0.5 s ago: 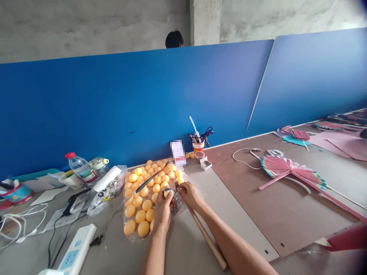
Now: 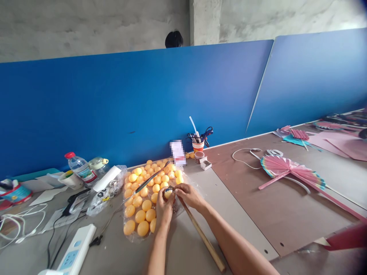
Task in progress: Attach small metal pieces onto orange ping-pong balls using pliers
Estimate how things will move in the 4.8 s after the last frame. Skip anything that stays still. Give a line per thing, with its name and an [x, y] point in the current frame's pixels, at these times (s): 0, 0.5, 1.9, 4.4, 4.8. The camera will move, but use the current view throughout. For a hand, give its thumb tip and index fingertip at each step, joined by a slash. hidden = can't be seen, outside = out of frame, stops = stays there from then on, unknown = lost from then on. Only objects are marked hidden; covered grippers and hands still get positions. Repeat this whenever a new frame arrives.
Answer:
orange ping-pong ball with metal studs: [168, 194] [171, 193] [172, 192] [176, 194] [169, 197]
right hand: [176, 191]/[174, 194] [174, 196]/[171, 192] [172, 191]/[172, 191] [175, 200]/[173, 191] [180, 187]/[179, 185]

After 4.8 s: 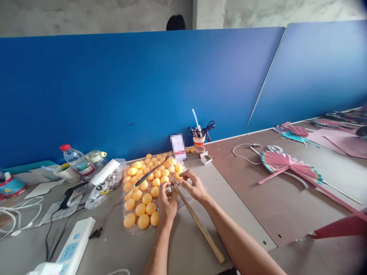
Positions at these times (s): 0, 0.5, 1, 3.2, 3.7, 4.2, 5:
orange ping-pong ball with metal studs: [169, 190] [156, 191] [156, 193] [161, 187] [166, 185] stops
left hand: [174, 188]/[170, 184] [160, 183]/[157, 186] [155, 184]/[157, 190] [159, 181]/[160, 181] [165, 184]/[163, 178] [166, 185]/[165, 176] [169, 185]/[168, 180]
right hand: [181, 181]/[180, 179] [181, 184]/[176, 184] [176, 200]/[171, 196] [178, 179]/[178, 179] [177, 173]/[181, 178] [174, 182]/[175, 182] [171, 185]/[174, 187]

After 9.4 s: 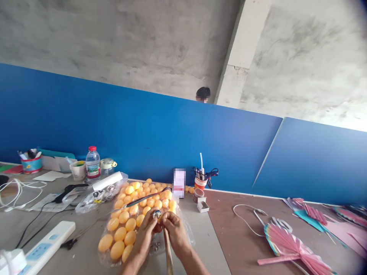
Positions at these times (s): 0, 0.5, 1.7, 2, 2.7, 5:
right hand: [162, 219]/[163, 223] [162, 217]/[163, 223] [162, 218]/[164, 223] [161, 217]/[164, 223] [169, 212]/[173, 218] [159, 222]/[159, 220]

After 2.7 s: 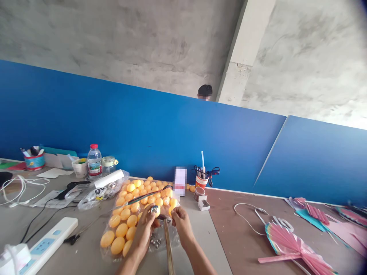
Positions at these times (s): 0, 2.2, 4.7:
hammer with wooden handle: [169, 247] [175, 248] [177, 246]
orange ping-pong ball with metal studs: [155, 211] hidden [155, 218]
right hand: [169, 209]/[174, 216] [159, 220]/[160, 217] [162, 219]/[163, 216]

